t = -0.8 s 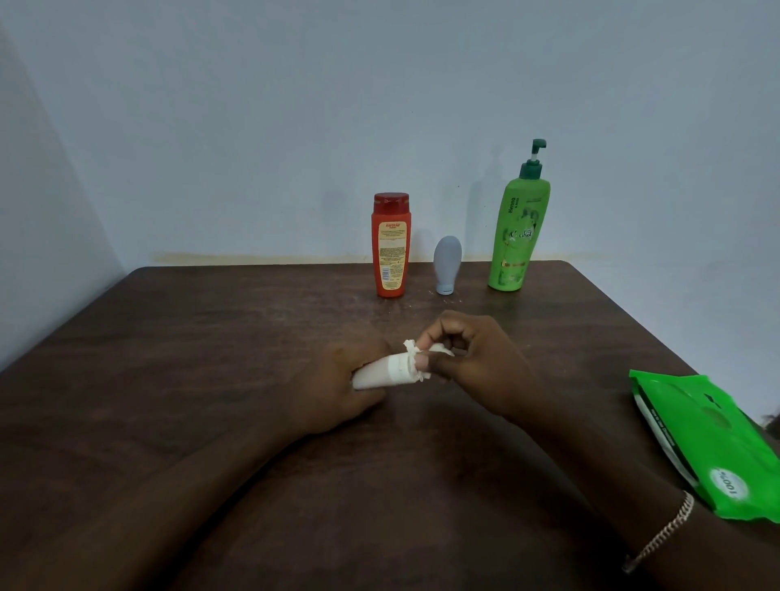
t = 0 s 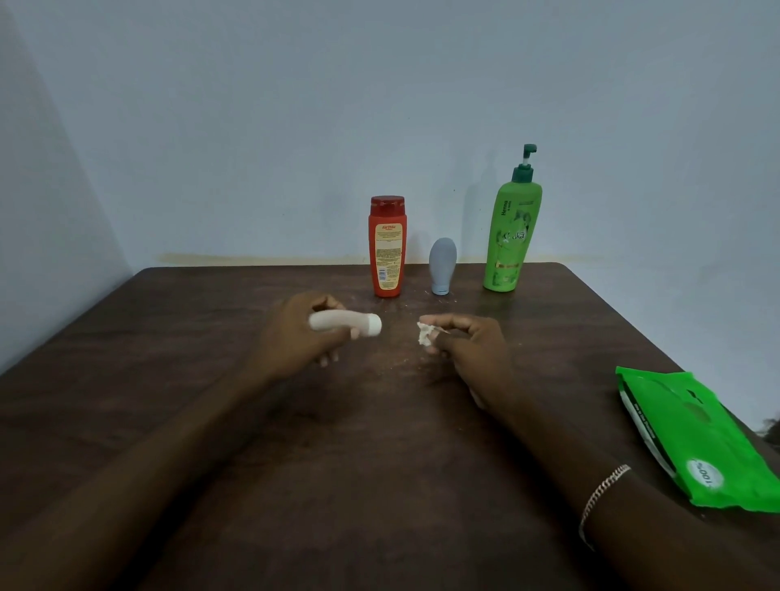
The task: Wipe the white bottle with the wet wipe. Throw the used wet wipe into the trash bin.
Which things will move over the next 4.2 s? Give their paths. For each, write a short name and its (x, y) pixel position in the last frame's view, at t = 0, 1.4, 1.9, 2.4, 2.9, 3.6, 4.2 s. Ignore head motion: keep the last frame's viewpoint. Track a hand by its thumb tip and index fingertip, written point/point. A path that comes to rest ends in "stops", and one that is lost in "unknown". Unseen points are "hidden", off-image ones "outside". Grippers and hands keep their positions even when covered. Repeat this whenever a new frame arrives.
small white squeeze bottle: (345, 322) (336, 275) (336, 275) (336, 275) hidden hidden hidden
crumpled white wet wipe: (429, 334) (438, 327) (460, 286) outside outside outside hidden
left hand: (356, 330)/(347, 315) (335, 269)/(316, 231) (454, 286)/(445, 262) (743, 300)/(743, 288) outside outside outside
right hand: (432, 333)/(423, 318) (437, 326)/(435, 315) (465, 298)/(471, 276) outside outside outside outside

